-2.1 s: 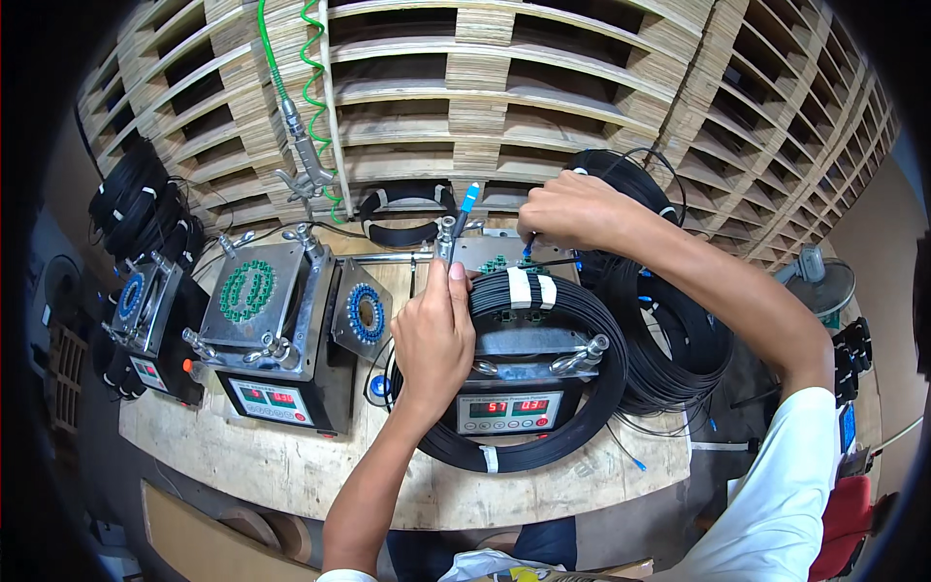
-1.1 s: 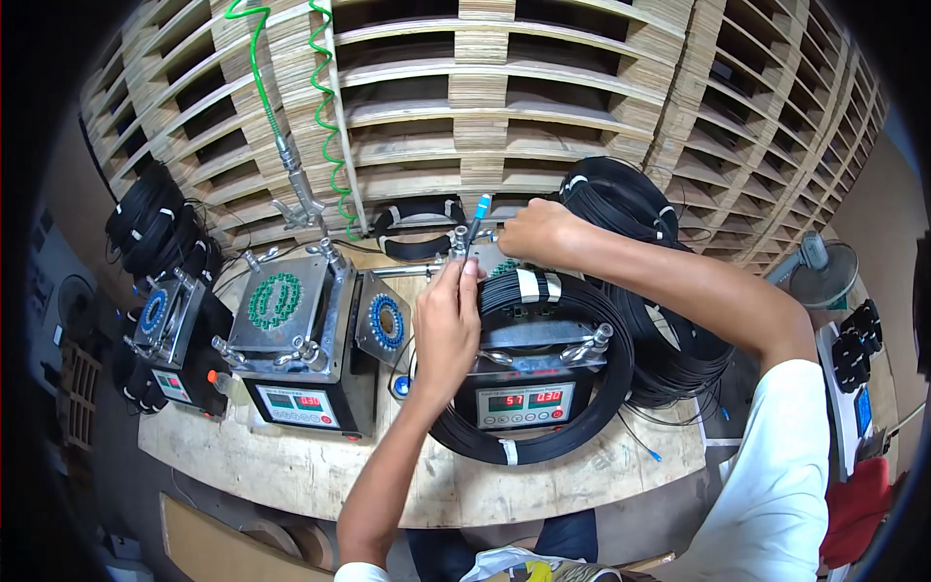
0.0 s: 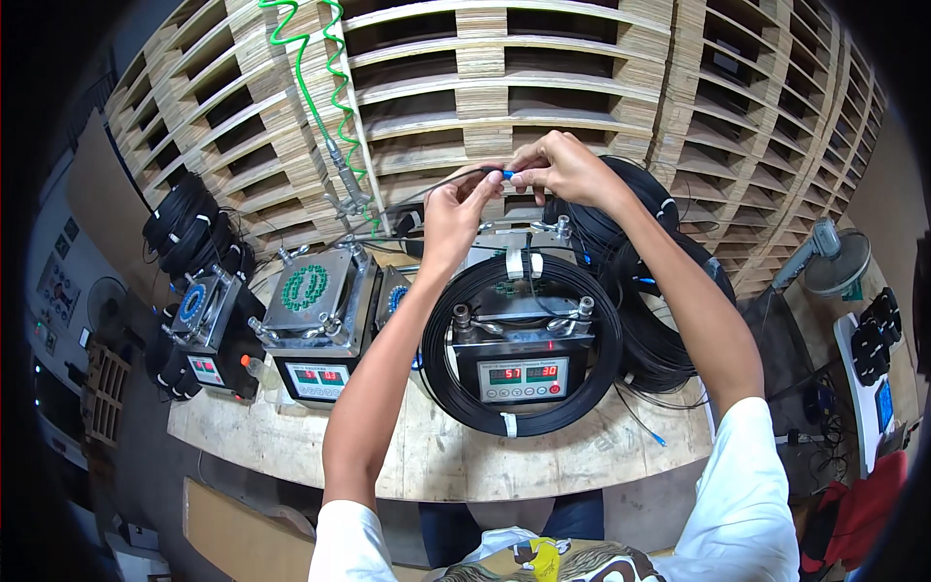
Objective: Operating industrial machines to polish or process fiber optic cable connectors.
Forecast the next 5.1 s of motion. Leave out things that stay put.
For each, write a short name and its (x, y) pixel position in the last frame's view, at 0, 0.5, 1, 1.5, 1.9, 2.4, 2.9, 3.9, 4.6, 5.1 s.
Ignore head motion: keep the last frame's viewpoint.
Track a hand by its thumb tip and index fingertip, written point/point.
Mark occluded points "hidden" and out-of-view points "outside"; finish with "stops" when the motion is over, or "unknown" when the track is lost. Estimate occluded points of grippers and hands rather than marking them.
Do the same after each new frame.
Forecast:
blue fiber connector: (506, 175) (507, 241) (505, 250) (507, 251) (505, 253) hidden hidden hidden hidden hidden
left hand: (495, 176)/(499, 169) (506, 236)/(504, 234) (505, 246)/(504, 241) (505, 247)/(503, 240) (503, 250)/(499, 244) (521, 225)/(511, 229) (523, 230)/(520, 241) (517, 224)/(516, 231) (446, 221)/(440, 235) (459, 217)/(452, 233)
right hand: (514, 183)/(510, 175) (543, 236)/(532, 231) (554, 239)/(545, 240) (556, 238)/(547, 239) (557, 228)/(549, 233) (522, 232)/(532, 226) (561, 210)/(557, 208) (559, 213)/(558, 201) (556, 237)/(569, 202) (561, 236)/(571, 207)

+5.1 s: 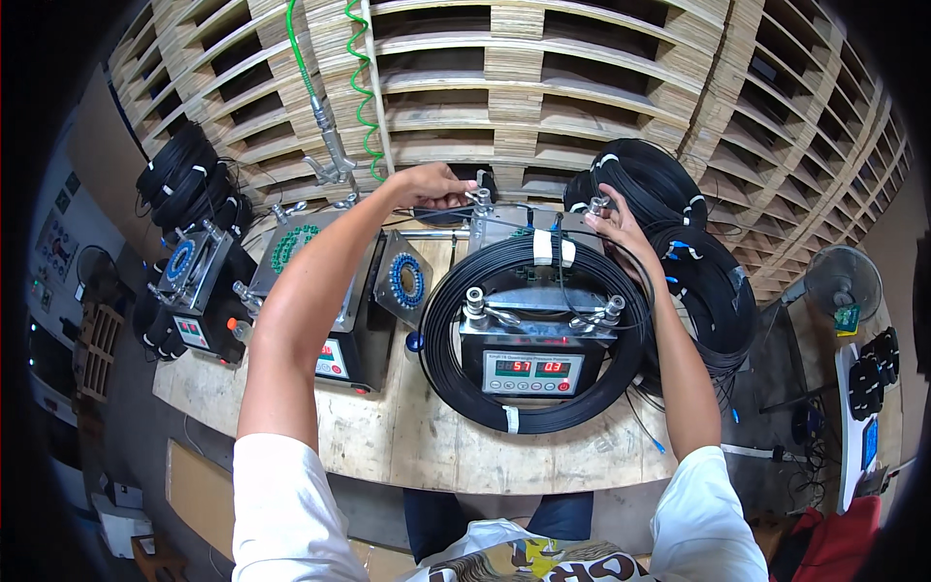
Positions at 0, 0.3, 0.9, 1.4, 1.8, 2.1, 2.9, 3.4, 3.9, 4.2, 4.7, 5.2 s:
left hand: (478, 184)/(469, 200) (478, 188)/(466, 201) (473, 181)/(485, 146) (501, 330)/(488, 316) (460, 326)/(459, 311) (471, 338)/(460, 320) (453, 313)/(450, 313) (454, 314)/(450, 309) (455, 316)/(453, 308) (452, 314)/(439, 298) (453, 320)/(427, 297) (436, 318)/(424, 292)
right hand: (590, 220)/(602, 189) (590, 220)/(601, 190) (592, 221)/(607, 190) (663, 317)/(657, 305) (641, 337)/(642, 320) (636, 336)/(635, 320) (613, 328)/(622, 324) (632, 323)/(638, 320) (631, 326)/(638, 321) (571, 372)/(592, 341) (561, 377)/(577, 344) (613, 356)/(628, 350)

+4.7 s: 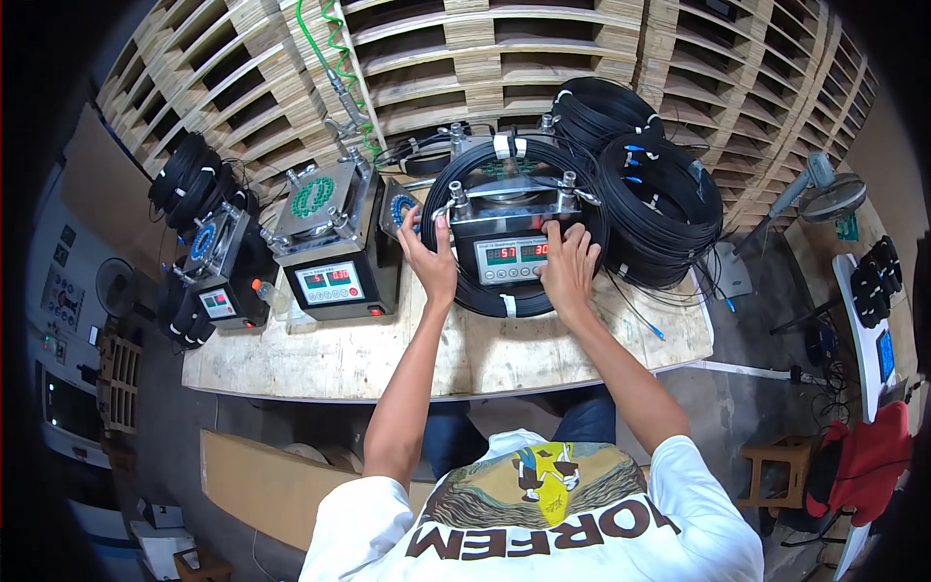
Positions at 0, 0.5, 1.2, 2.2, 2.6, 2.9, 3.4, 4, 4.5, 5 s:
left hand: (440, 219)/(418, 209) (427, 221)/(415, 208) (424, 215)/(424, 204) (385, 154)/(395, 157) (385, 158)/(386, 154) (371, 152)/(371, 148) (366, 140)/(373, 152) (362, 159)/(375, 162) (408, 168)/(417, 166) (437, 202)/(430, 187)
right hand: (545, 266)/(550, 229) (582, 234)/(595, 228) (594, 209)/(599, 198) (583, 213)/(607, 177) (588, 174)/(586, 163) (599, 138)/(601, 141) (598, 120)/(601, 137) (588, 150)/(588, 145) (570, 193)/(589, 159) (574, 199)/(590, 177)

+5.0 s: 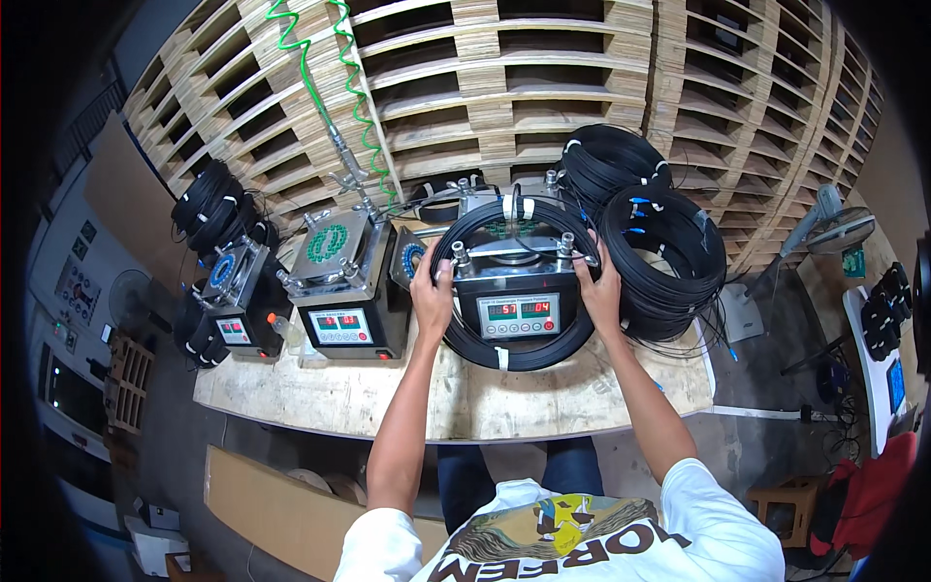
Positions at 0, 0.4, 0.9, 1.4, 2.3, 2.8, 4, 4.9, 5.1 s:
left hand: (445, 258)/(439, 242) (447, 256)/(437, 243) (446, 252)/(437, 248) (446, 253)/(434, 245) (431, 233)/(443, 215) (447, 181)/(449, 182) (464, 187)/(465, 195) (455, 167)/(455, 181) (451, 159)/(458, 176)
right hand: (576, 257)/(594, 234) (580, 253)/(595, 231) (581, 250)/(596, 231) (583, 251)/(600, 233) (617, 224)/(609, 222) (566, 167)/(562, 173) (557, 157)/(547, 174) (570, 157)/(561, 169) (583, 155)/(562, 167)

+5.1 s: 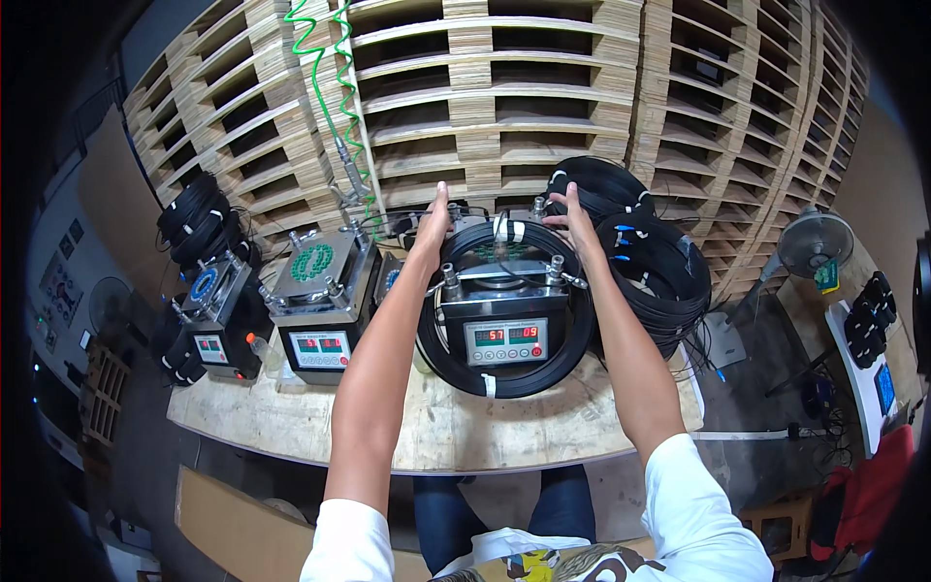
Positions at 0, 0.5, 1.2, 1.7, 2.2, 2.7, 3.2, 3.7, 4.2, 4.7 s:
left hand: (438, 184)/(443, 203) (411, 192)/(433, 199) (411, 192)/(434, 198) (394, 200)/(427, 202) (393, 201)/(425, 204) (407, 199)/(435, 205) (396, 201)/(430, 210) (402, 200)/(427, 212) (423, 198)/(436, 208) (419, 199)/(421, 207)
right hand: (569, 182)/(546, 196) (587, 184)/(563, 186) (585, 184)/(563, 184) (585, 184)/(559, 183) (585, 184)/(563, 188) (587, 186)/(567, 192) (582, 189)/(562, 194) (575, 187)/(557, 195) (566, 198)/(558, 200) (575, 189)/(559, 196)

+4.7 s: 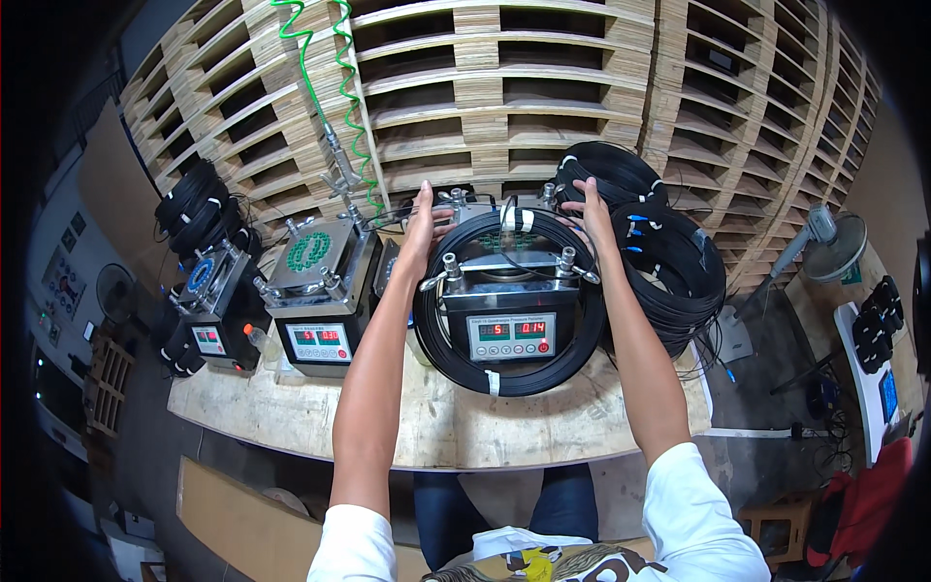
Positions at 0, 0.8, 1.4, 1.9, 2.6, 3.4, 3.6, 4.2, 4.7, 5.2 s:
left hand: (426, 183)/(429, 191) (443, 184)/(443, 191) (445, 184)/(444, 190) (430, 183)/(434, 195) (426, 184)/(440, 198) (429, 184)/(448, 199) (429, 183)/(452, 198) (435, 186)/(451, 201) (441, 187)/(455, 203) (444, 187)/(457, 201)

